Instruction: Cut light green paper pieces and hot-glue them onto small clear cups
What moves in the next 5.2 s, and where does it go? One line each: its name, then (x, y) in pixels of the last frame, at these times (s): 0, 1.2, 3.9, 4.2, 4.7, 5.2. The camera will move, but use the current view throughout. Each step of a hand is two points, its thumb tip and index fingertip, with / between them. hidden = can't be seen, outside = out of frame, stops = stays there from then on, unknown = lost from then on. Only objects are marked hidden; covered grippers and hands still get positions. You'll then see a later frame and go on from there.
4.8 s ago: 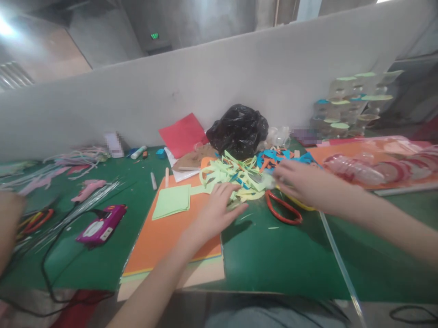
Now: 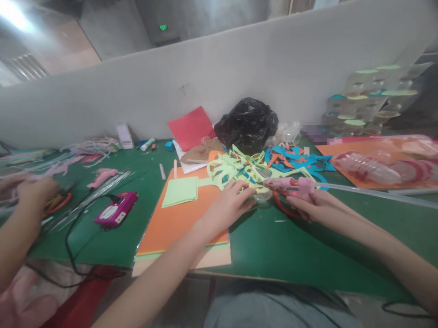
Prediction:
pink hot glue gun: (300, 187) (310, 178) (335, 180) stops
light green paper square: (181, 190) (188, 186) (228, 168) (276, 155) (266, 161) (262, 161)
left hand: (254, 203)/(255, 197) (193, 191)/(185, 186) (223, 171)/(218, 158) (261, 145)/(265, 143) (252, 151)/(255, 152) (253, 158)/(252, 153)
right hand: (283, 198)/(307, 219) (306, 184)/(310, 180) (307, 177)/(302, 159) (268, 164)/(265, 160) (278, 151)/(282, 166) (278, 157)/(281, 170)

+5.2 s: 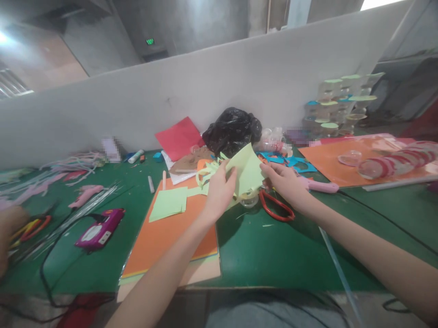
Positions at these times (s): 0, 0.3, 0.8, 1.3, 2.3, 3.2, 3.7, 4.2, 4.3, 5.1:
light green paper square: (245, 169) (242, 169) (243, 172) (248, 177) (253, 181) (255, 173) (248, 167) (252, 170) (253, 167) (260, 160)
left hand: (237, 166)/(237, 161) (235, 167)/(235, 163) (235, 166)/(236, 167) (252, 175)/(246, 186) (251, 181)/(247, 189) (245, 174)/(240, 185) (235, 168)/(233, 178) (241, 169)/(236, 181) (246, 171)/(242, 179) (254, 175)/(247, 180)
right hand: (261, 164)/(265, 176) (265, 176)/(254, 164) (257, 177)/(255, 181) (257, 173)/(259, 178) (254, 173)/(257, 178) (237, 190)/(239, 194) (261, 163)/(267, 172) (253, 171)/(257, 177) stops

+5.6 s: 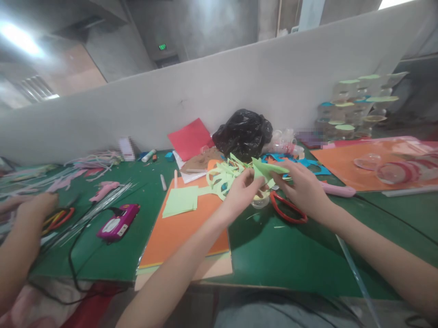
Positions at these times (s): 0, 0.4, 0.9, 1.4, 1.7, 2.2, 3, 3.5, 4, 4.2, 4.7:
light green paper square: (267, 169) (264, 175) (260, 172) (273, 171) (274, 171) (274, 174) (276, 177) (274, 180) (274, 180) (274, 180) (263, 203)
left hand: (268, 177)/(263, 182) (266, 175)/(264, 182) (271, 176)/(267, 177) (271, 181)/(262, 193) (270, 180)/(262, 191) (270, 180)/(259, 191) (274, 183)/(263, 193) (273, 183)/(262, 193) (272, 183)/(263, 193) (273, 183)/(263, 194) (268, 177)/(264, 183)
right hand: (273, 174)/(270, 173) (277, 177)/(265, 171) (274, 182)/(261, 168) (268, 174)/(265, 178) (268, 173)/(264, 172) (272, 170)/(269, 175) (276, 166)/(281, 176) (274, 167)/(276, 175) (276, 167)/(279, 179) (275, 167)/(277, 178) (259, 185)/(253, 192)

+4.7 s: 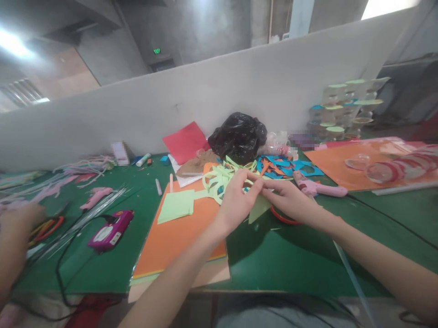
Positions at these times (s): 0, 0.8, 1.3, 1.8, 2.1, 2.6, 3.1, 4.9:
light green paper square: (259, 206) (230, 180) (248, 191) (250, 191) (251, 177) (254, 171) (247, 164) (228, 156)
red and yellow scissors: (284, 215) (284, 215) (284, 215) (284, 215) (284, 215) (284, 215) (284, 215) (288, 179)
left hand: (262, 180)/(259, 185) (222, 158)/(222, 166) (247, 171)/(245, 177) (251, 173)/(244, 183) (263, 184)/(257, 188) (256, 182)/(246, 189) (242, 175)/(239, 182) (229, 166)/(229, 173)
right hand: (254, 188)/(249, 194) (255, 184)/(255, 190) (253, 188)/(259, 199) (255, 184)/(260, 199) (259, 180)/(263, 195) (261, 176)/(265, 192) (266, 177)/(267, 184) (279, 163)/(288, 179)

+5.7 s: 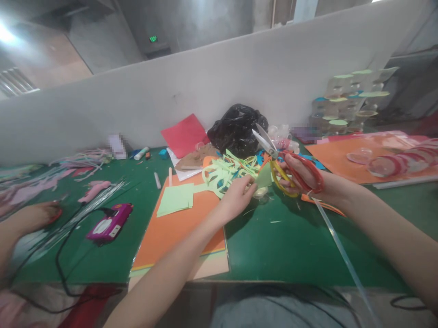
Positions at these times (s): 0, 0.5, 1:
light green paper square: (264, 177) (249, 167) (246, 169)
red and yellow scissors: (301, 162) (308, 156) (385, 122)
left hand: (256, 184)/(253, 190) (242, 176)/(238, 182) (240, 177)/(234, 183)

